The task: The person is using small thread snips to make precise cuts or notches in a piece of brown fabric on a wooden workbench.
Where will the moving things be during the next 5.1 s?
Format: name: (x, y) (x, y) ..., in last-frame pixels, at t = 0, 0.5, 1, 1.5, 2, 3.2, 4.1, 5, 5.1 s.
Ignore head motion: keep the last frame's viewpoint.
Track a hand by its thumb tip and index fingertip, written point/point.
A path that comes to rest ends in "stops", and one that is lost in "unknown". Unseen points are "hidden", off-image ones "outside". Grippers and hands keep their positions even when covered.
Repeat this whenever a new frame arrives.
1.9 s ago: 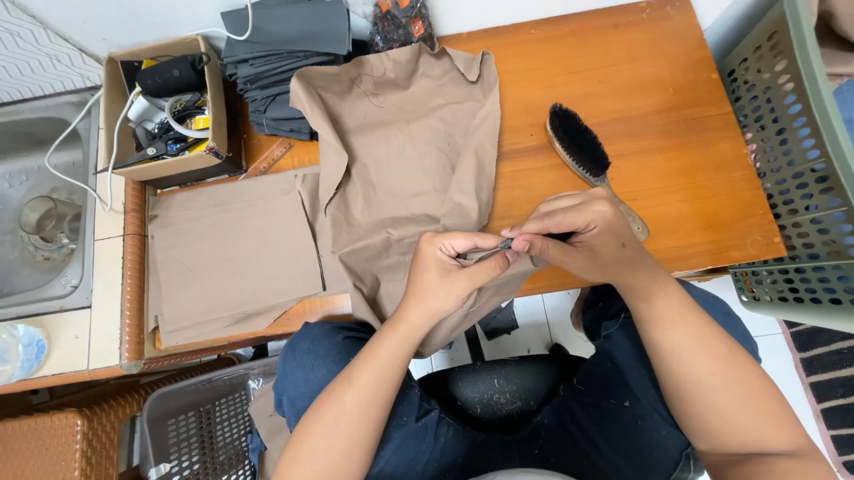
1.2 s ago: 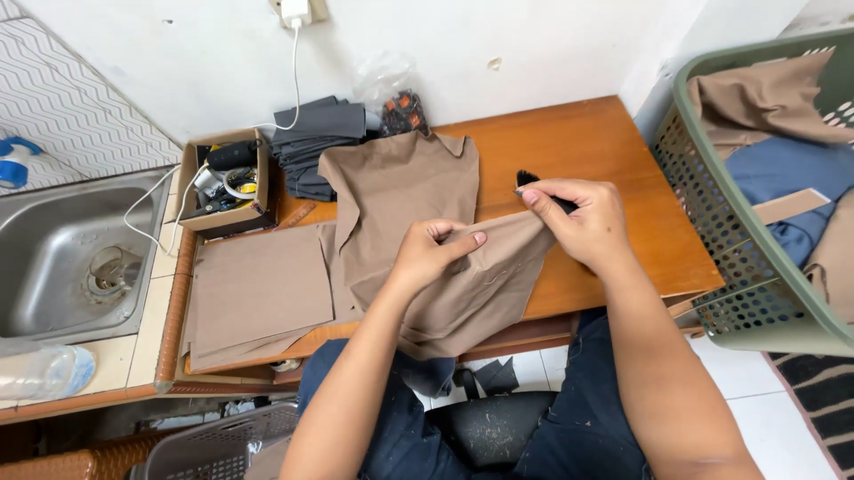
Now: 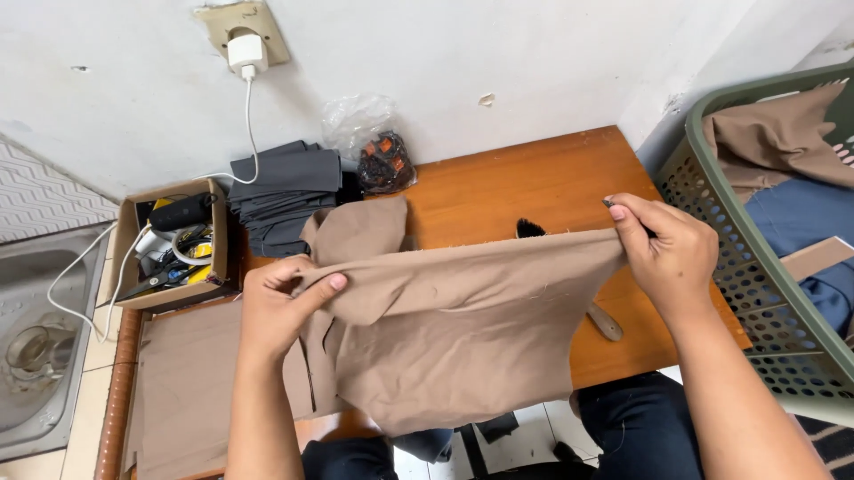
large brown fabric piece: (447, 320) (462, 313) (458, 322) (448, 323) (435, 322) (407, 301) stops
small black thread snips: (634, 219) (627, 235) (618, 235) (579, 255) (554, 277) (524, 300) (515, 303) stops
left hand: (344, 279)/(316, 299) (360, 262)/(379, 253) (414, 288)/(418, 278) (467, 303)/(441, 265) (443, 267)/(461, 274) (505, 311)/(479, 297) (505, 313)/(480, 301) stops
right hand: (618, 206)/(612, 200) (613, 222)/(607, 214) (602, 221)/(594, 215) (563, 238)/(552, 234) (533, 266)/(524, 261) (501, 300)/(499, 287) (498, 301)/(497, 295) stops

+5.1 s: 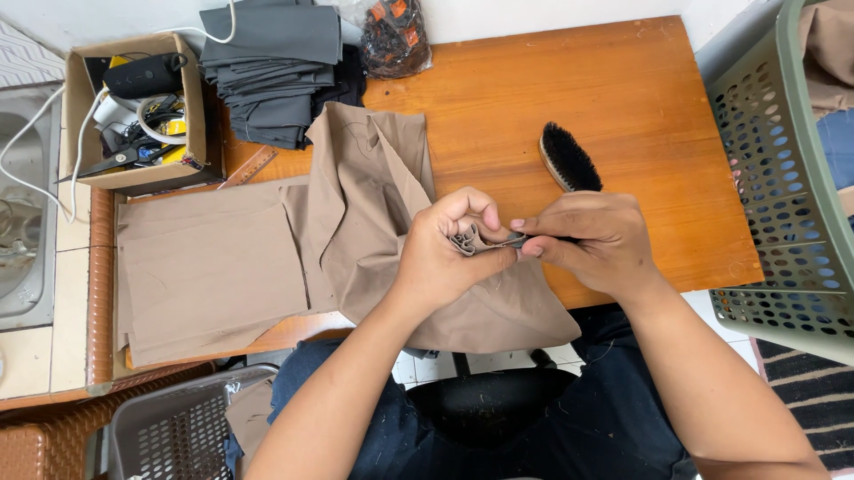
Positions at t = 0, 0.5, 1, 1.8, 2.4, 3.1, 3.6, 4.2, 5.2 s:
small black thread snips: (542, 240) (550, 232) (552, 226) (547, 228) (543, 229) (544, 228) (541, 226) (542, 229) (550, 220)
left hand: (519, 255)/(497, 230) (522, 251)/(499, 224) (516, 248)/(510, 229) (517, 240)/(502, 213) (513, 242)/(499, 217) (515, 239)/(501, 211) (515, 241)/(501, 211) (520, 243)/(506, 213) (514, 239)/(508, 223)
right hand: (517, 238)/(517, 231) (525, 230)/(529, 229) (527, 230)/(528, 217) (522, 231)/(521, 219) (523, 228)/(522, 231) (517, 233)/(518, 221) (520, 224)/(519, 219) (519, 223)/(520, 230) (527, 213)/(528, 231)

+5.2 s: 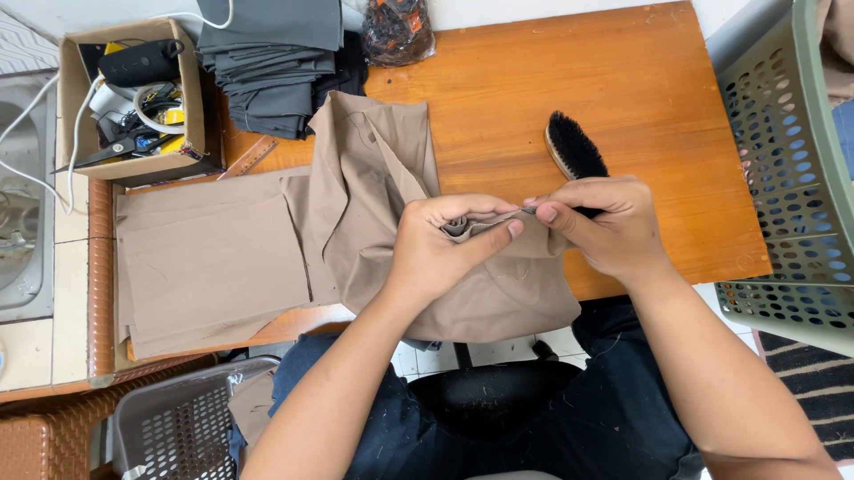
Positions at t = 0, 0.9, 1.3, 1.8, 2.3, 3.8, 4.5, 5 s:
small black thread snips: (559, 211) (551, 219) (546, 222) (544, 223) stops
right hand: (536, 204)/(536, 223) (525, 217)/(526, 220) (520, 221)/(523, 213) (517, 227)/(522, 213) (518, 221)/(520, 216) (515, 228)/(520, 217) (514, 223)/(513, 219) (514, 224)/(513, 220)

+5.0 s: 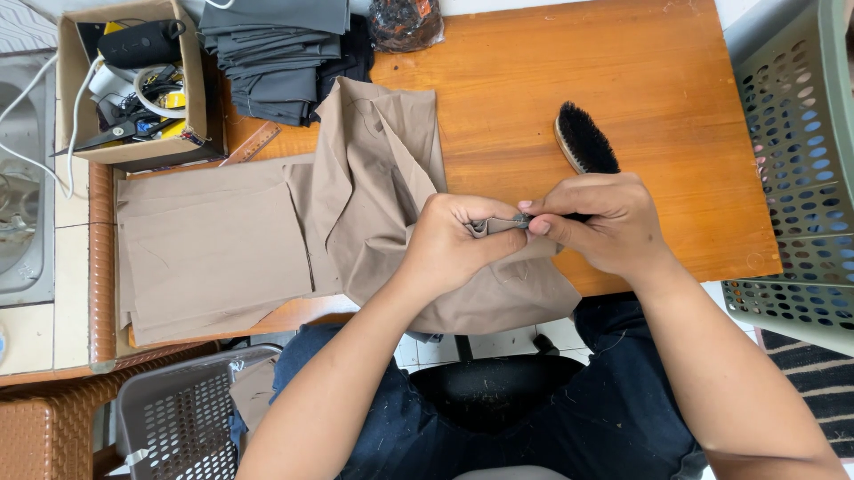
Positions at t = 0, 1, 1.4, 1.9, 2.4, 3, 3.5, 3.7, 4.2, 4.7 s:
large brown fabric piece: (404, 220) (406, 221) (403, 223) (443, 243) (421, 231) (412, 225) stops
small black thread snips: (550, 219) (551, 219) (567, 209) (619, 191) (603, 206) (565, 215) (558, 215) stops
left hand: (532, 237)/(534, 222) (534, 238)/(532, 224) (536, 232)/(538, 220) (497, 204)/(472, 214) (533, 228)/(527, 216) (537, 234)/(533, 205) (541, 231)/(534, 201) (535, 229)/(529, 198) stops
right hand: (526, 217)/(525, 213) (524, 219)/(529, 221) (525, 247)/(532, 202) (579, 196)/(589, 193) (562, 212)/(569, 206) (541, 215)/(536, 200) (534, 216)/(534, 203) (533, 215)/(531, 203) (532, 220)/(531, 199) (529, 222)/(535, 202)

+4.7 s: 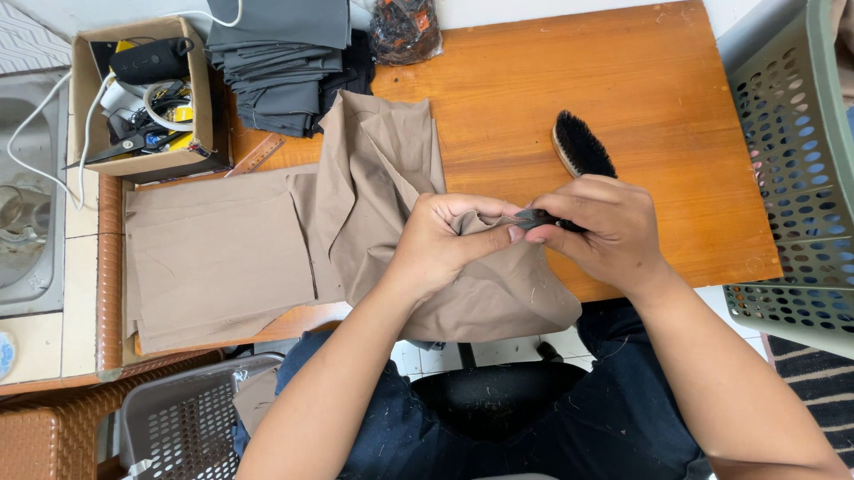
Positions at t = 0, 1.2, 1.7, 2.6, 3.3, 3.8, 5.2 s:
small black thread snips: (547, 220) (549, 220) (541, 220) (552, 232) (553, 231) (556, 235) (550, 228)
left hand: (528, 232)/(526, 203) (532, 240)/(530, 220) (521, 246)/(521, 229) (528, 250)/(527, 236) (525, 257)/(524, 243) (529, 251)/(528, 231) (529, 241)/(527, 224)
right hand: (523, 226)/(529, 207) (527, 223)/(526, 207) (526, 217)/(524, 208) (534, 224)/(519, 218) (534, 229)/(518, 221) (538, 230)/(518, 225) (531, 218)/(515, 218)

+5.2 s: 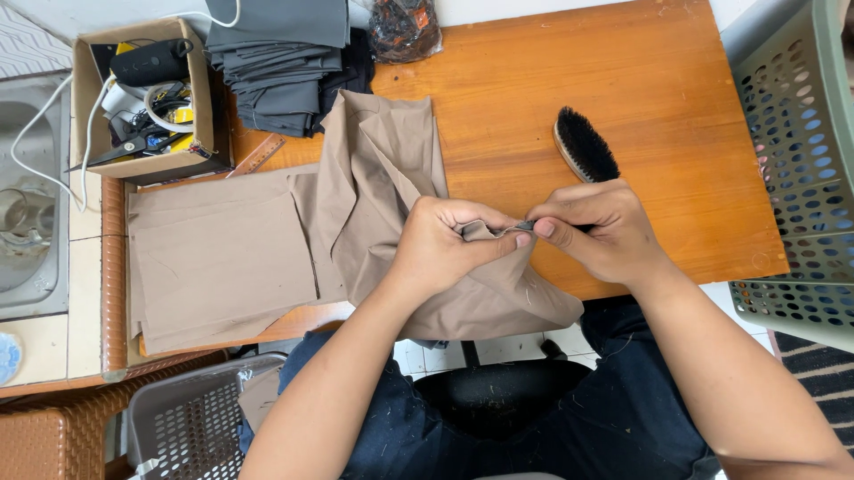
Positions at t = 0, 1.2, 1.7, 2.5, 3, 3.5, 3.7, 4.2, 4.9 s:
large brown fabric piece: (404, 229) (405, 230) (407, 230) (430, 245) (419, 240) (412, 235) stops
small black thread snips: (548, 227) (546, 232) (551, 227) (589, 220) (576, 234) (582, 224) (578, 221) (544, 220) (531, 225)
left hand: (528, 240)/(525, 222) (527, 253)/(518, 240) (538, 250)/(532, 237) (490, 238)/(476, 219) (480, 216)/(464, 220) (532, 237)/(487, 238) (536, 233)/(487, 238) (524, 235)/(499, 210) (530, 244)/(518, 221)
right hand: (530, 217)/(514, 217) (525, 227)/(509, 221) (531, 219)/(516, 220) (544, 231)/(566, 238) (537, 241)/(564, 246) (545, 233)/(565, 237) (536, 233)/(552, 233) (560, 198)/(546, 221) (547, 190)/(574, 242)

